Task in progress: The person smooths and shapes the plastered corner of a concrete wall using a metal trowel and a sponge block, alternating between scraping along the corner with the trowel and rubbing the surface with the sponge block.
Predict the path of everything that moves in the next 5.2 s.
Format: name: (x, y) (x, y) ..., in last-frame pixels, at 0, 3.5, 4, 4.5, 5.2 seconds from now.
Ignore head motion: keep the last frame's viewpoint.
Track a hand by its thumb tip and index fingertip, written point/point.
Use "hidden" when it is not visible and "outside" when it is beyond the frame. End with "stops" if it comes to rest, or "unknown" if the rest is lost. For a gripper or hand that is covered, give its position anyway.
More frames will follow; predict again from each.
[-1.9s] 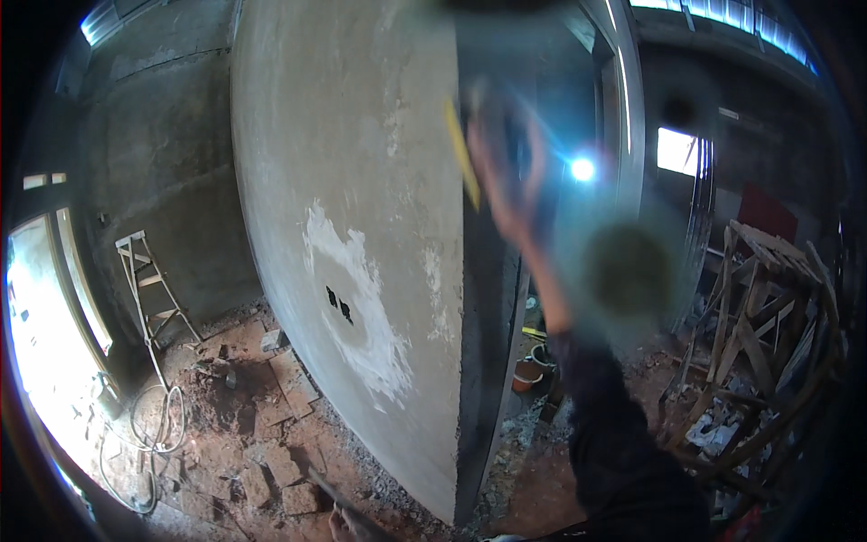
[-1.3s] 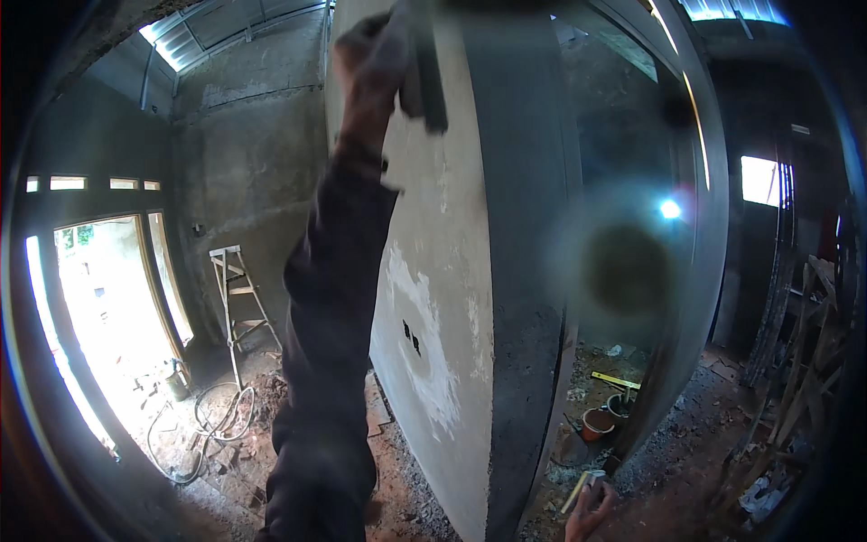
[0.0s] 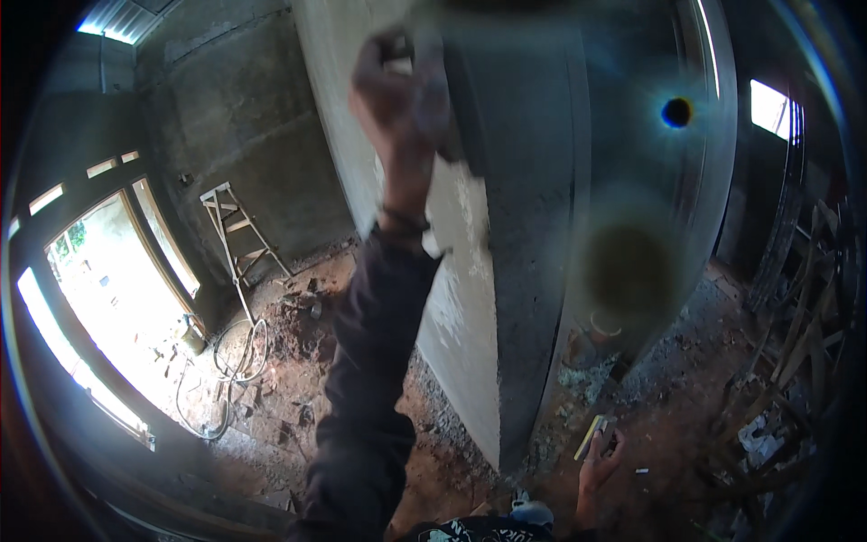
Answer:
yellow sponge block: (593, 438) outside hidden hidden hidden
long metal trowel: (454, 102) hidden hidden (384, 422) (374, 449)
right hand: (599, 431)/(613, 425) outside outside outside outside

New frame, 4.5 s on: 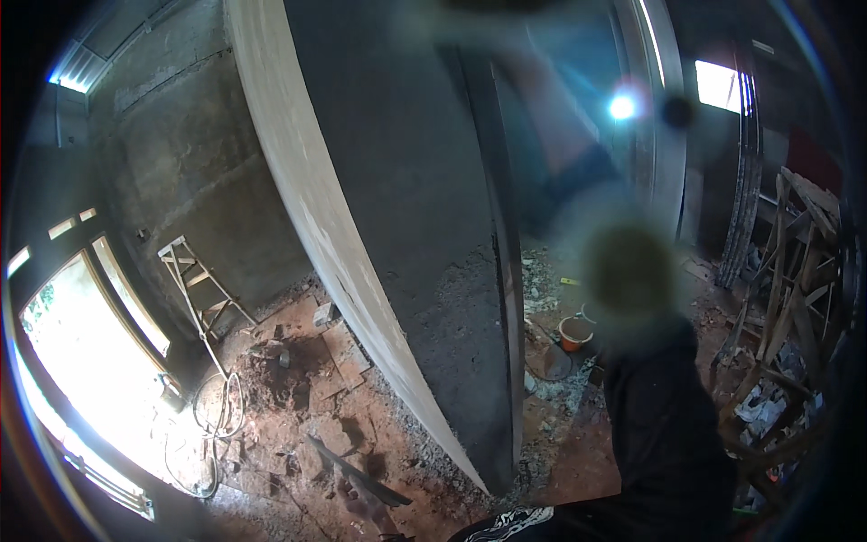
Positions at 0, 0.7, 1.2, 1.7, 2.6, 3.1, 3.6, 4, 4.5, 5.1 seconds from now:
yellow sponge block: hidden hidden (460, 58) (499, 435) (499, 476) (472, 475) (499, 425) (471, 459) (437, 477) (432, 473)
long metal trowel: (358, 473) (353, 499) (343, 522) (359, 527) (488, 511) (458, 516) (441, 496) (403, 497) (403, 514) (383, 452)
left hand: (353, 474)/(347, 473) (345, 502)/(340, 499) (331, 521)/(326, 519) (347, 532)/(343, 526) (467, 516)/(475, 502) (467, 526)/(468, 521) (431, 504)/(442, 490) (387, 499)/(402, 486) (382, 509)/(400, 497) (385, 477)/(374, 458)
right hand: outside outside (468, 81)/(486, 44) (504, 432)/(509, 415) (502, 483)/(501, 465) (486, 472)/(456, 465) (512, 418)/(487, 425) (484, 459)/(470, 442) (454, 491)/(427, 483) (444, 463)/(429, 444)

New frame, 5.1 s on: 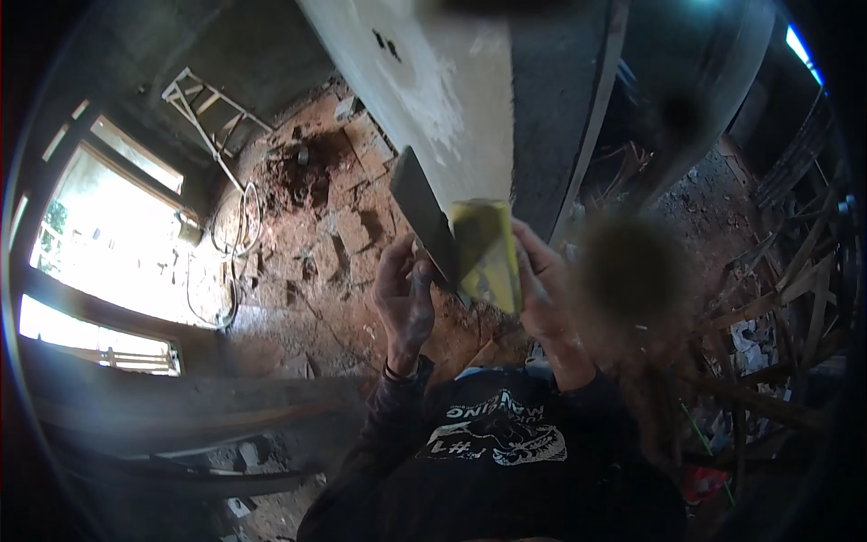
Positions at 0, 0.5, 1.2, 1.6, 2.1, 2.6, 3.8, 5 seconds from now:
yellow sponge block: (485, 255) outside hidden hidden hidden outside outside (572, 121)
long metal trowel: (427, 224) (377, 229) (331, 253) (330, 265) (344, 251) (343, 241) (341, 234) (328, 254)
left hand: (426, 257)/(414, 231) (370, 243)/(359, 230) (324, 265)/(314, 257) (325, 277)/(311, 268) (334, 263)/(322, 256) (338, 254)/(330, 244) (329, 248)/(325, 237) (327, 261)/(319, 249)
right hand: (503, 243)/(485, 217) outside unknown

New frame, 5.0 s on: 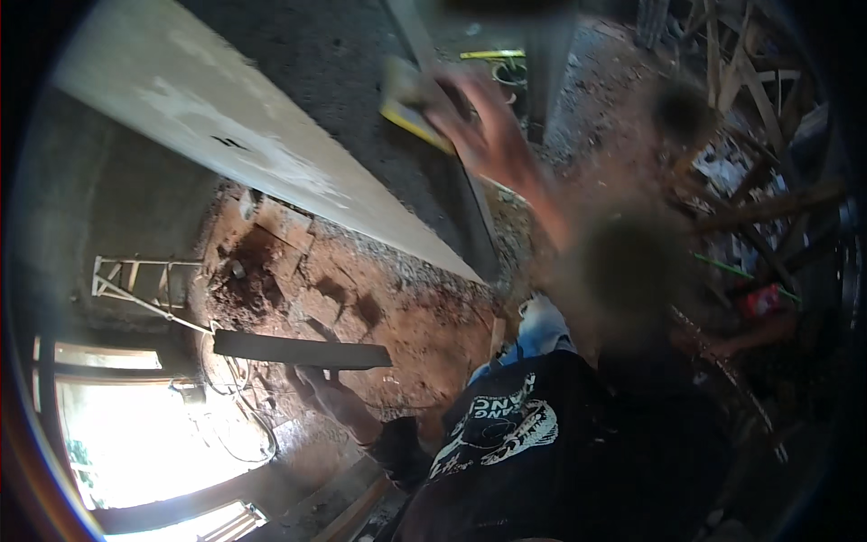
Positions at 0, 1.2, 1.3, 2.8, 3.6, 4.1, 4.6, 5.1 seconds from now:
yellow sponge block: (417, 106) (447, 327) (451, 322) (366, 324) (330, 276) (269, 281) (305, 299) (310, 317)
long metal trowel: (301, 352) (336, 347) (347, 343) (347, 361) (304, 305) (325, 270) (414, 128) hidden
left hand: (303, 360)/(291, 353) (347, 362)/(333, 348) (347, 361)/(332, 350) (354, 360)/(353, 323) (342, 321)/(342, 289) (327, 294)/(317, 271) (297, 312)/(287, 289) (304, 324)/(290, 310)
right hand: (432, 113)/(435, 70) (452, 307)/(424, 293) (459, 305)/(431, 294) (376, 296)/(371, 287) (400, 312)/(377, 265) (397, 302)/(382, 270) (450, 143)/(435, 112) unknown

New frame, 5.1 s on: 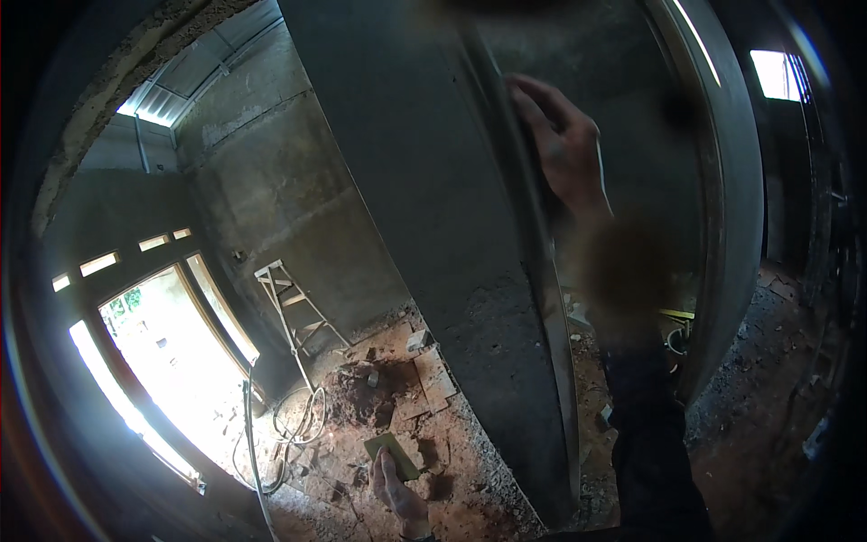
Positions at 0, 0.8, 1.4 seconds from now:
long metal trowel: (504, 149) (495, 129) (509, 203)
right hand: (516, 96)/(511, 80) (480, 61)/(484, 81) (520, 165)/(512, 141)

